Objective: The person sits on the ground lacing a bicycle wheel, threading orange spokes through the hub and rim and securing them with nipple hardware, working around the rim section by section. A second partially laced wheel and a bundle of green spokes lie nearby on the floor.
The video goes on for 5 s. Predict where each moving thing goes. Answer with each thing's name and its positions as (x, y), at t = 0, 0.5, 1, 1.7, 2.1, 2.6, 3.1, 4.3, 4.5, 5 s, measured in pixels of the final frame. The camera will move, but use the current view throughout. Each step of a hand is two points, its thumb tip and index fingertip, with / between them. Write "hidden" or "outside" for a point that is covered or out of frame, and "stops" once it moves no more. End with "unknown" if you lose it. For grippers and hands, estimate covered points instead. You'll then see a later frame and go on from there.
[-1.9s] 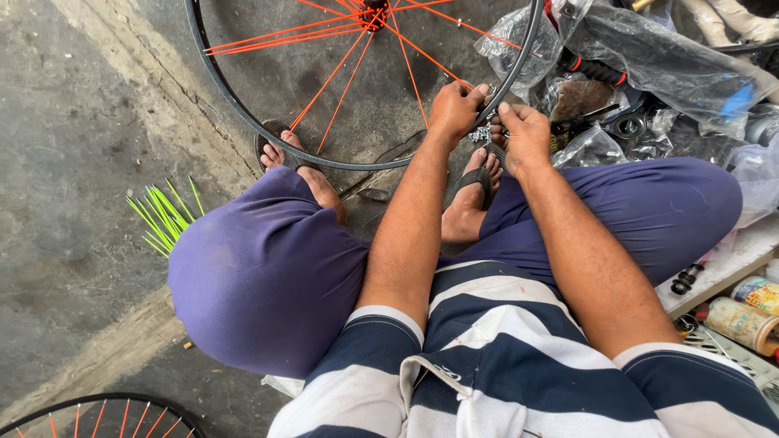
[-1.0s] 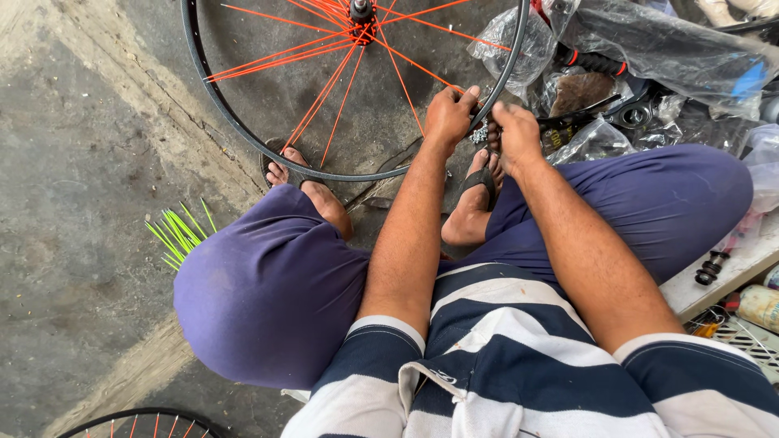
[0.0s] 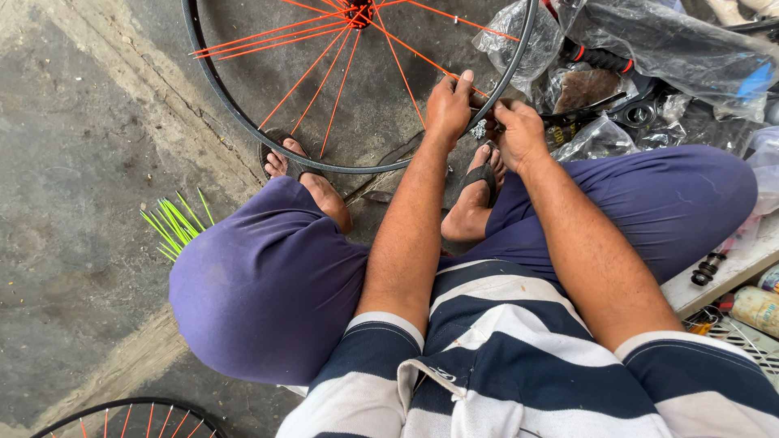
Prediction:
black bicycle wheel with loose orange spokes: (359, 22) (373, 29) (389, 56) (403, 47) (386, 46) (373, 29) (372, 36) stops
handful of silver spoke nipples: hidden hidden hidden hidden (532, 126) (507, 130) (503, 132) hidden hidden hidden
left hand: (471, 72)/(470, 91) (463, 85)/(439, 84) (478, 91)/(469, 98) (497, 95)/(489, 95) (498, 85)/(491, 93) (489, 83)/(484, 95) stops
right hand: (490, 89)/(482, 90) (514, 54)/(507, 54) (498, 76)/(498, 83) (515, 65)/(508, 76) (530, 101)/(526, 89) (499, 106)/(503, 98) (496, 107)/(500, 101) (499, 98)/(487, 116) stops

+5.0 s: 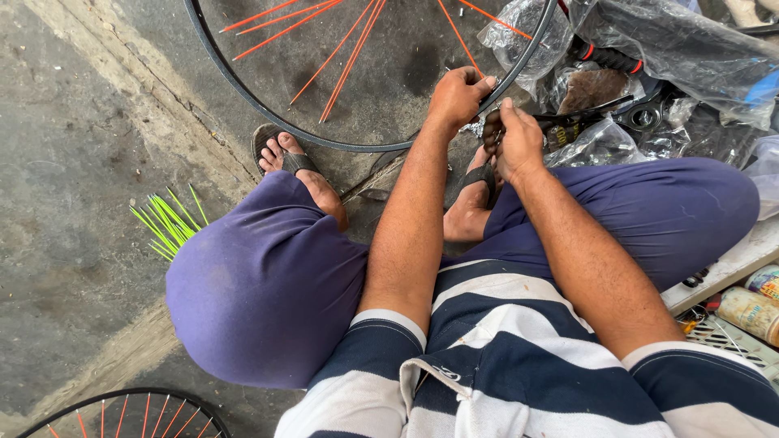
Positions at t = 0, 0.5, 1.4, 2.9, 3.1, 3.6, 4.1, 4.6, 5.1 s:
black bicycle wheel with loose orange spokes: (372, 24) outside outside outside outside outside outside outside outside
handful of silver spoke nipples: hidden hidden hidden hidden hidden hidden hidden (509, 70) (531, 79)
left hand: (493, 78)/(486, 90) (462, 52)/(453, 67) outside (342, 11)/(342, 21) outside (253, 16)/(234, 32) (397, 57)/(393, 75) (451, 71)/(451, 79) (492, 52)/(485, 59)
right hand: (505, 91)/(490, 111) (486, 86)/(484, 85) (481, 95)/(482, 99) (454, 67)/(458, 76) (454, 73)/(459, 83) (452, 67)/(459, 77) (454, 62)/(461, 71) (506, 39)/(502, 33) (528, 52)/(534, 51)

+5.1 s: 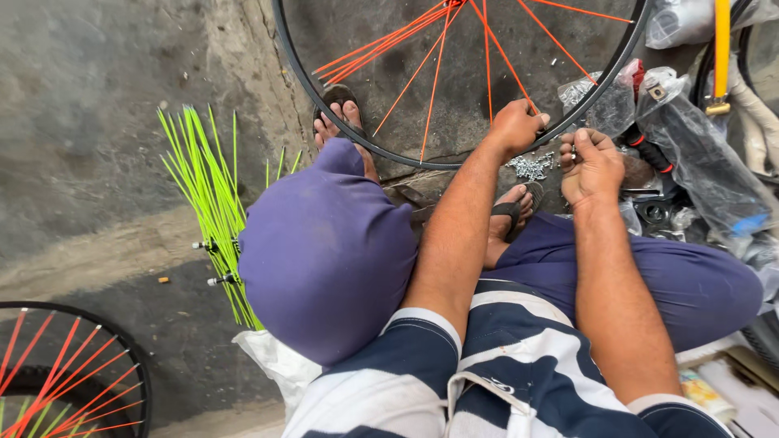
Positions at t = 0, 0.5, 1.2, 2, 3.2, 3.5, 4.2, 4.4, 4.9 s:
black bicycle wheel with loose orange spokes: (456, 19) (459, 36) (452, 13) outside outside outside outside (459, 3) (459, 31)
left hand: (549, 116)/(538, 120) (552, 121)/(539, 120) (542, 113)/(534, 120) (534, 110)/(521, 122) (524, 102)/(516, 117) (528, 98)/(521, 114) (532, 80)/(518, 68) (510, 80)/(498, 71) (536, 113)/(526, 124)
right hand: (580, 129)/(584, 129) (575, 134)/(579, 138) (551, 131)/(551, 126) (561, 118)/(545, 131) (557, 125)/(541, 126) (553, 115)/(541, 109) (553, 107)/(546, 104) (554, 113)/(550, 107) (612, 85)/(588, 89)

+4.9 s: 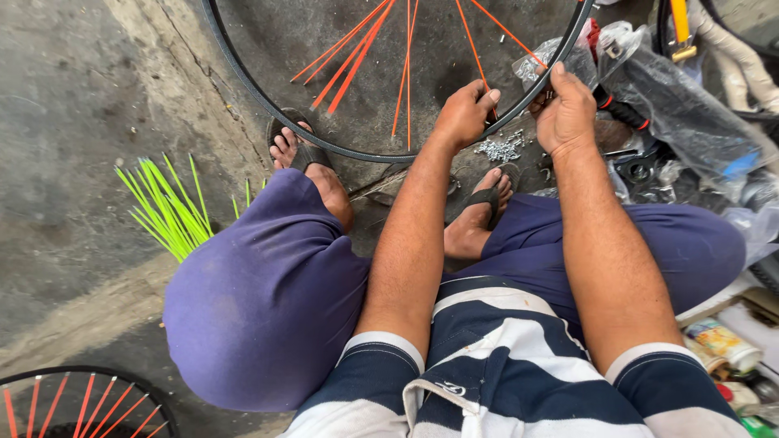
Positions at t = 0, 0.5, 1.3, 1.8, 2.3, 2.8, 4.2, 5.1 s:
black bicycle wheel with loose orange spokes: (399, 24) (410, 26) (416, 30) (418, 36) (401, 33) (392, 21) (387, 22) (387, 25)
handful of silver spoke nipples: hidden (542, 113) (539, 115) (535, 126) (531, 136) (517, 140) (505, 138) hidden
left hand: (497, 93)/(490, 105) (513, 85)/(505, 99) (513, 88)/(507, 96) (519, 96)/(513, 102) (512, 102)/(504, 108) (502, 97)/(495, 110) stops
right hand: (565, 53)/(542, 61) (546, 91)/(539, 89) (546, 96)/(539, 89) (548, 95)/(540, 91) (538, 133)/(539, 120) (523, 123)/(514, 128) (510, 130)/(513, 124) (514, 118)/(501, 131)

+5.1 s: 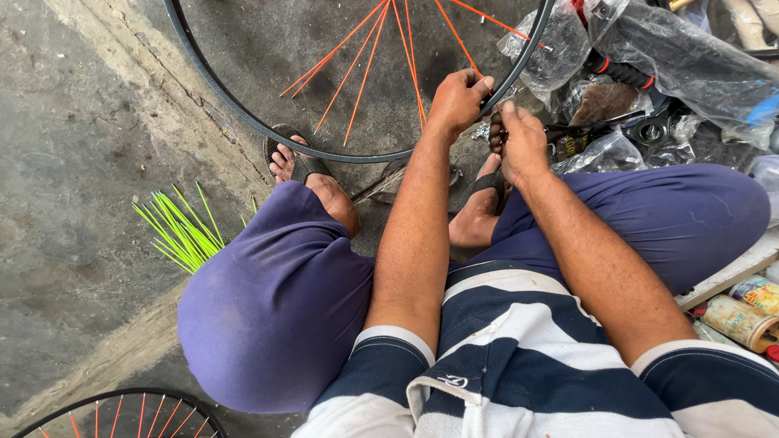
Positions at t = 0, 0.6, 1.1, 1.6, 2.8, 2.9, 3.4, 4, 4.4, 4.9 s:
black bicycle wheel with loose orange spokes: (365, 24) (366, 17) (367, 14) outside outside outside outside stops
left hand: (491, 79)/(486, 92) (489, 79)/(484, 93) (488, 78)/(484, 91) (479, 66)/(473, 85) outside outside outside (362, 12)/(353, 16) (289, 32)/(275, 7) (337, 63)/(328, 62)
right hand: (506, 97)/(495, 112) (503, 97)/(495, 114) (507, 99)/(496, 117) (493, 74)/(486, 81) (476, 101)/(486, 102) (477, 99)/(486, 103) (468, 100)/(471, 104) (477, 72)/(482, 73) (478, 75)/(484, 80) (471, 70)/(477, 76)

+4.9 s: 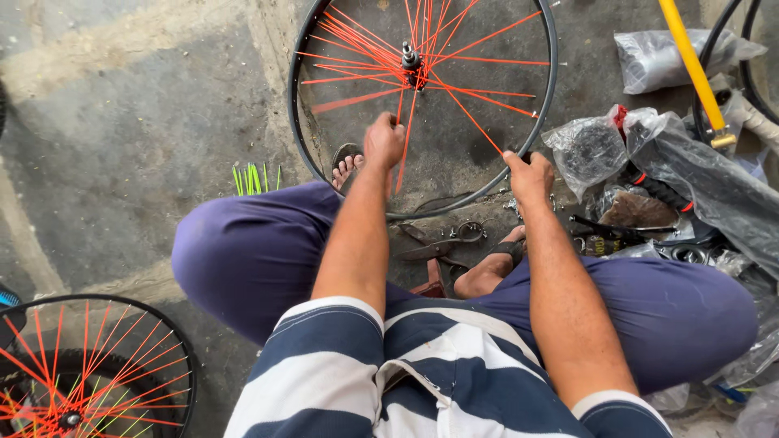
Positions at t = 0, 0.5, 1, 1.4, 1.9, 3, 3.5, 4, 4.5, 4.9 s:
black bicycle wheel with loose orange spokes: (417, 74) (417, 73) (415, 79) (416, 83) (417, 83) (436, 104) (441, 112) (430, 100) stops
handful of silver spoke nipples: hidden hidden hidden hidden hidden (560, 200) (550, 202) (534, 192) hidden hidden
left hand: (402, 120)/(397, 118) (439, 120)/(439, 131) (418, 154)/(403, 133) (432, 168)/(421, 156) (443, 172)/(438, 171) (527, 166)/(525, 168) (531, 168)/(531, 173) (526, 163)/(525, 174) stops
right hand: (506, 152)/(513, 160) (500, 152)/(510, 160) (501, 153)/(512, 163) (501, 155)/(511, 161) (503, 156)/(513, 162) (561, 180)/(567, 174) (551, 189)/(556, 182) (536, 183)/(538, 178) (530, 178)/(531, 173) (530, 170)/(528, 174)

